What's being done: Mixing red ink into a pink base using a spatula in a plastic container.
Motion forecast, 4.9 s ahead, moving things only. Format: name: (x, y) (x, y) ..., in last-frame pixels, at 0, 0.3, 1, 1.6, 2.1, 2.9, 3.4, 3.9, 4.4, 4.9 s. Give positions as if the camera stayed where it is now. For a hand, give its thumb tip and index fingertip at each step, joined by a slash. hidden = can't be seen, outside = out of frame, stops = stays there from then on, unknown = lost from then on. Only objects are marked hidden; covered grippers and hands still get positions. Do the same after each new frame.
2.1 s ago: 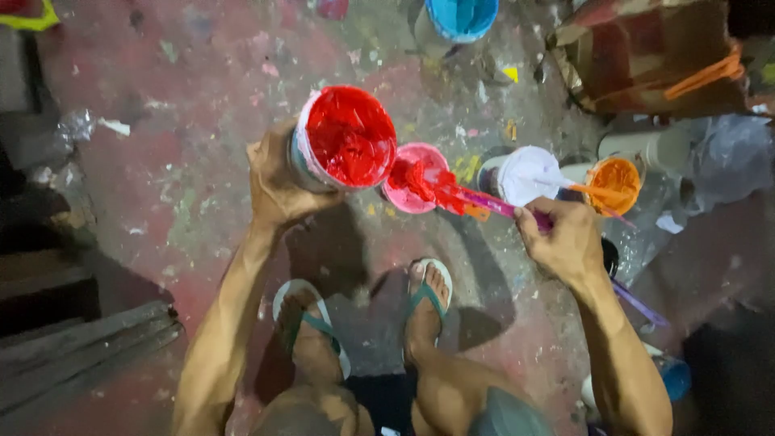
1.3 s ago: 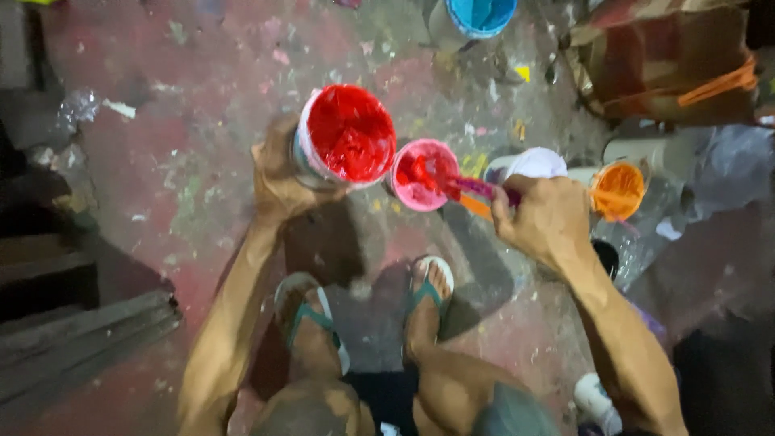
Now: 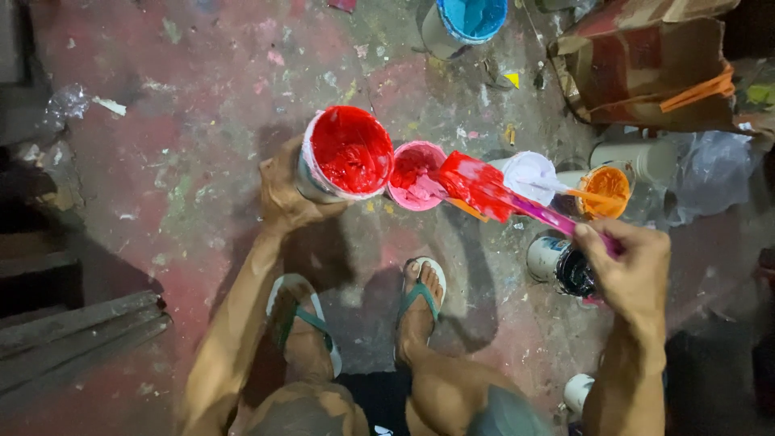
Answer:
white tub of red ink: (345, 154) (387, 159) (542, 101) (543, 92) stops
magenta-handled spatula: (523, 203) (530, 207) (604, 91) (598, 86) stops
orange-handled spatula with pink-coated blade: (455, 202) (455, 202) (455, 202) (455, 202) (450, 188) (423, 151) (457, 152) (425, 169) (437, 158) (441, 153)
left hand: (357, 204)/(312, 140) (389, 209)/(358, 136) (518, 149)/(514, 86) (441, 113)/(458, 101) (410, 206)/(395, 161) (411, 200)/(393, 165) (394, 193)/(396, 167) (403, 211)/(400, 174) (398, 198)/(400, 168) (390, 215)/(391, 165)
right hand: (578, 229)/(574, 244) (599, 228)/(597, 255) (719, 256)/(714, 250) (546, 262)/(547, 249) (504, 176)/(481, 192) (435, 140)/(433, 177) (501, 124)/(481, 163) (394, 206)/(428, 221) (459, 143)/(454, 181) (472, 135)/(458, 166)

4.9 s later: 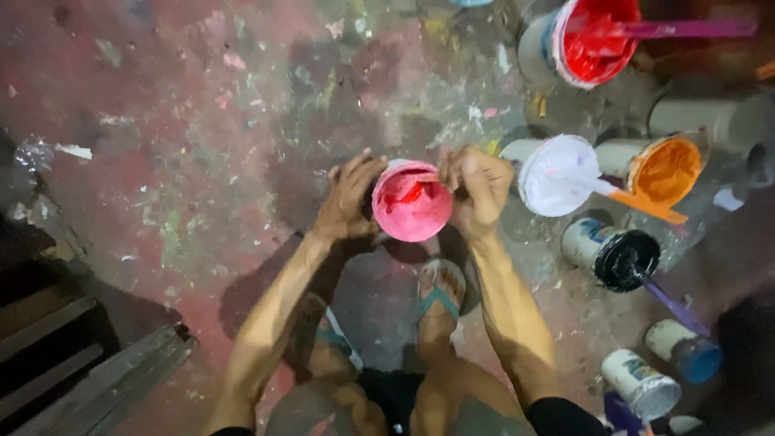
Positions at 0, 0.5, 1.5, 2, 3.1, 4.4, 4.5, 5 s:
orange-handled spatula with pink-coated blade: (434, 178) (400, 217) (422, 184) (448, 173) (420, 257) (432, 298) (434, 290) (486, 251)
plastic tub of pink ink: (412, 200) (413, 205) (414, 196) (421, 196) (423, 195) (426, 192) stops
left hand: (391, 226)/(387, 166) (391, 221)/(407, 174) (405, 206)/(400, 163) (405, 221)/(405, 164) (402, 197)/(407, 171) (417, 215)/(411, 163) (416, 211)/(410, 160) (403, 210)/(397, 167)
right hand: (470, 158)/(457, 190) (373, 237)/(408, 246) (431, 164)/(437, 210) (503, 109)/(478, 159) (391, 340)/(414, 351) (412, 395)/(443, 415) (418, 384)/(442, 401) (586, 303)/(569, 333)

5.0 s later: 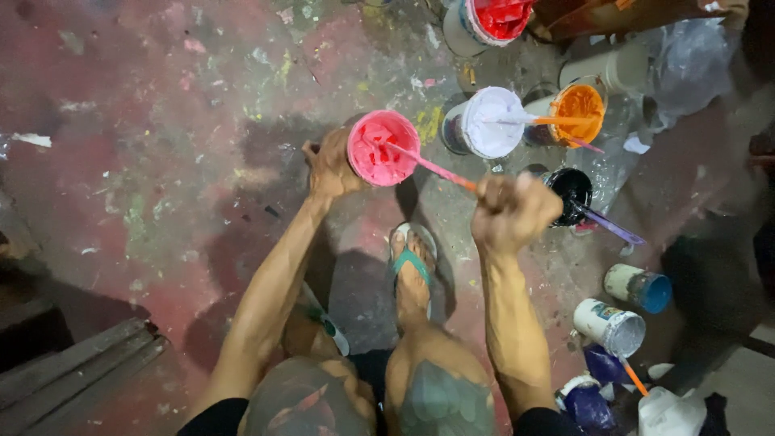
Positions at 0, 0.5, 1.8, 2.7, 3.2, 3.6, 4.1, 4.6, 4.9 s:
orange-handled spatula with pink-coated blade: (438, 171) (428, 172) (424, 198) (429, 194) (431, 196) (428, 210) (421, 199) (430, 221) (438, 231)
right hand: (522, 178)/(517, 216) (502, 181)/(489, 201) (448, 234)/(445, 250) (447, 230)/(448, 246) (455, 235)/(460, 260) (454, 257)/(463, 274) (445, 229)/(444, 247) (459, 253)/(459, 269) (464, 261)/(464, 276)

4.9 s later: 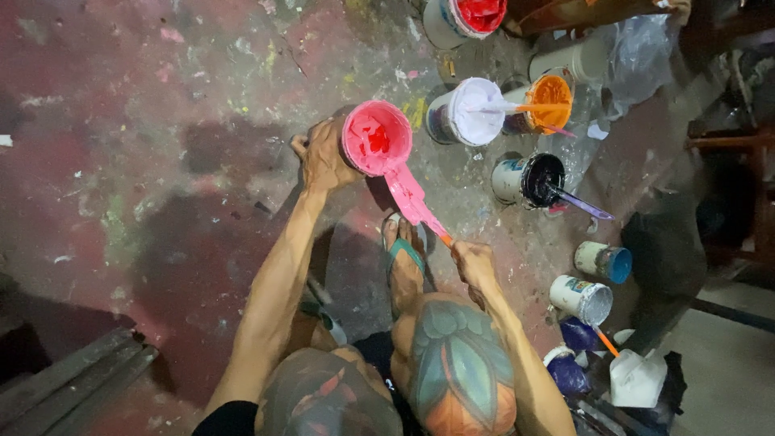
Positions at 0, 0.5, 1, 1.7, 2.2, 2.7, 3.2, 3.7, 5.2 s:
orange-handled spatula with pink-coated blade: (426, 218) (446, 217) (447, 191) (445, 129) (374, 94) (362, 134) (421, 131) (408, 154) (416, 167)
right hand: (453, 246)/(454, 260) (462, 246)/(462, 266) (472, 227)/(477, 247) (476, 109)/(496, 127) (377, 58)/(397, 57) (371, 173)/(391, 163) (467, 139)/(470, 134) (426, 155)/(439, 162) (446, 194)/(455, 216)

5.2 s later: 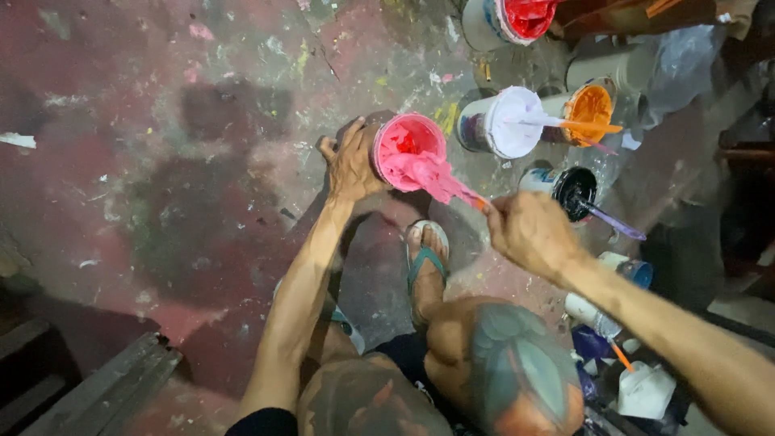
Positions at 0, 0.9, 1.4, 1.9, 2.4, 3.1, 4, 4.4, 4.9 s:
orange-handled spatula with pink-coated blade: (454, 188) (424, 159) (441, 158) (420, 156) (417, 155) (416, 144) (425, 140) (409, 163) (444, 128)
plastic tub of pink ink: (408, 153) (405, 151) (406, 152) (403, 153) (388, 165) (398, 143) (400, 153) (397, 156) (396, 159)
left hand: (398, 178)/(379, 131) (412, 175)/(370, 138) (409, 171)/(373, 136) (394, 173)/(381, 125) (367, 168)/(362, 146) (385, 167)/(372, 130) (395, 167)/(370, 144) stops
right hand: (485, 219)/(492, 240) (449, 153)/(458, 163) (467, 159)/(464, 169) (425, 171)/(418, 181) (378, 201)/(392, 219) (387, 158)/(392, 186) (392, 154)/(411, 185) (411, 198)/(431, 191) (507, 106)/(482, 136)

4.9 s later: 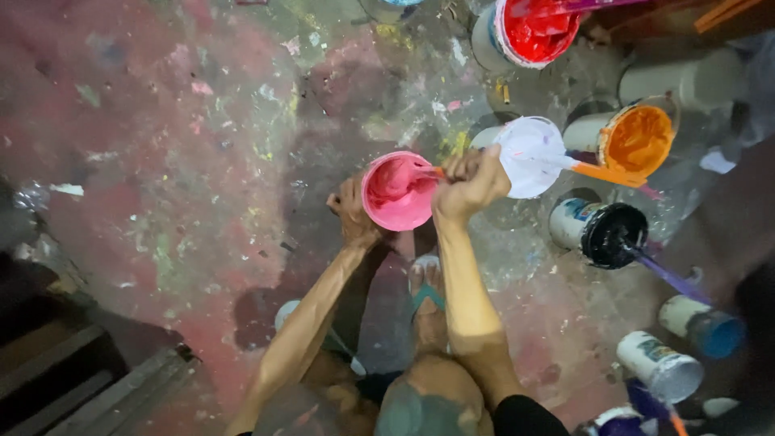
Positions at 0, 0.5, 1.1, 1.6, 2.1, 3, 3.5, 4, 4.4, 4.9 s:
orange-handled spatula with pink-coated blade: (426, 173) (411, 178) (379, 202) (374, 211) (381, 165) (375, 187) (395, 177) (401, 187) (407, 151) (393, 189)
left hand: (391, 198)/(371, 175) (379, 216)/(373, 169) (377, 204)/(385, 167) (386, 218)/(380, 178) (404, 212)/(364, 160) (386, 200)/(374, 162) (389, 196)/(366, 162) (392, 199)/(363, 167) (395, 194)/(361, 165) (391, 192)/(365, 163)
right hand: (499, 149)/(471, 181) (437, 157)/(435, 178) (359, 183)/(376, 202) (343, 191)/(369, 207) (396, 154)/(419, 184) (378, 183)/(386, 212) (382, 143)/(393, 175) (406, 131)/(409, 172) (381, 199)/(386, 216) (401, 145)/(403, 155)

